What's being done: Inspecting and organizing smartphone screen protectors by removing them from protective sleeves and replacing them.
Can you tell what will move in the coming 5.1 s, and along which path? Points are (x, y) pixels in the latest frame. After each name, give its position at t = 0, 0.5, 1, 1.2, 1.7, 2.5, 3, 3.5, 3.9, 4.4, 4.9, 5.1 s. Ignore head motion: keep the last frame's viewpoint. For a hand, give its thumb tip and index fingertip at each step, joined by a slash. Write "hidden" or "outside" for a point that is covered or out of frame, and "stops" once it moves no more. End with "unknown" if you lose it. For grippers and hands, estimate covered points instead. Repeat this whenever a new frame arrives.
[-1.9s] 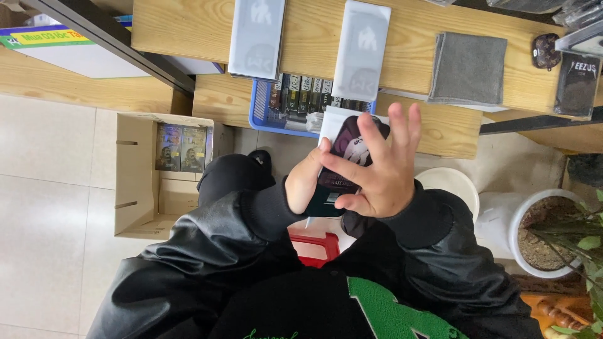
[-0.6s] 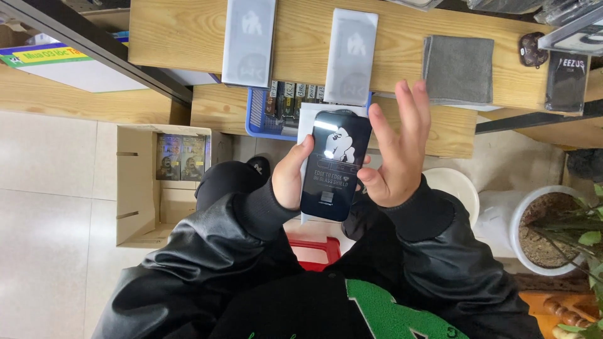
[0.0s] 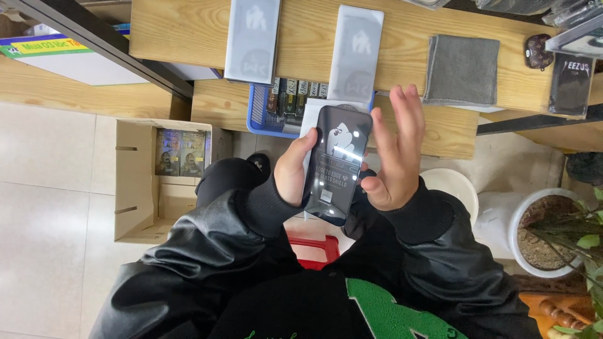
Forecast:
black glass screen protector with gorilla logo: (337, 165) (319, 145) (300, 125) (298, 123) (296, 124) (290, 125) (303, 128) (317, 136) (340, 144) (344, 168) (353, 155) (378, 145)
white translucent protective sleeve: (311, 132) (300, 134) (290, 131) (289, 129) (289, 129) (285, 132) (290, 137) (298, 143) (323, 154) (335, 147) (331, 140) (316, 140)
left hand: (319, 131)/(350, 139) (295, 113)/(335, 115) (277, 98)/(323, 104) (271, 98)/(320, 99) (261, 92)/(321, 87) (248, 98)/(273, 67) (265, 104)/(280, 73) (302, 121)/(301, 78) (340, 160)/(340, 96) (367, 188)/(353, 113) (359, 165)/(338, 95) (330, 130)/(335, 97)
right hand: (364, 191)/(375, 107) (351, 215)/(341, 145) (344, 239)/(323, 180) (343, 239)/(321, 183) (326, 244)/(307, 192) (345, 224)/(327, 174) (338, 231)/(319, 183) (338, 236)/(314, 189) (357, 212)/(336, 162) (371, 179)/(370, 115) (364, 151)/(357, 104) (415, 132)/(356, 112)

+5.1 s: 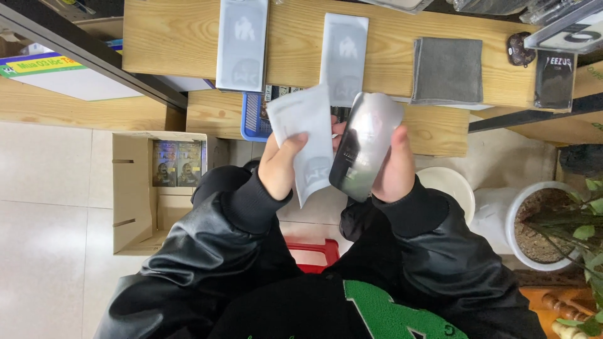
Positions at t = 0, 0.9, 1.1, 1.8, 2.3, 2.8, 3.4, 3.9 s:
black glass screen protector with gorilla logo: (366, 146) (377, 146) (376, 145) (377, 147) (380, 144) stops
white translucent protective sleeve: (305, 143) (315, 151) (314, 153) (312, 162) (313, 152) (313, 150) (308, 146) (300, 141)
left hand: (317, 133)/(322, 102) (327, 151)/(348, 121) (329, 154)/(350, 123) (317, 159)/(330, 142) (326, 153)/(349, 124) (323, 152)/(345, 122) (313, 150)/(339, 129) (303, 125)/(320, 124)
right hand: (400, 131)/(344, 114) (422, 128)/(351, 133) (420, 124)/(357, 131) (417, 128)/(357, 133) (422, 117)/(357, 123) (420, 112)/(357, 119) (425, 112)/(355, 116) (426, 123)/(357, 127)

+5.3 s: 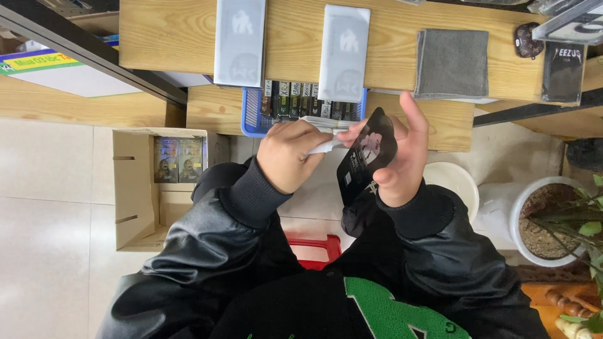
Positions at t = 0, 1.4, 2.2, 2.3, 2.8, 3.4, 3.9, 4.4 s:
black glass screen protector with gorilla logo: (367, 156) (394, 123) (366, 132) (353, 135) (325, 151) hidden hidden hidden
white translucent protective sleeve: (322, 147) (314, 143) (324, 153) (322, 151) (318, 166) (323, 163) stops
left hand: (324, 142)/(329, 138) (323, 138)/(329, 136) (339, 147)/(345, 138) (337, 144)/(342, 139) (326, 127)/(327, 121) (342, 148)/(339, 137) stops
right hand: (376, 181)/(403, 95) (442, 112)/(428, 89) (378, 122)/(410, 96) (358, 132)/(394, 94) (326, 147)/(330, 116) (341, 137)/(346, 121) (338, 138)/(341, 123) (337, 140)/(339, 134)

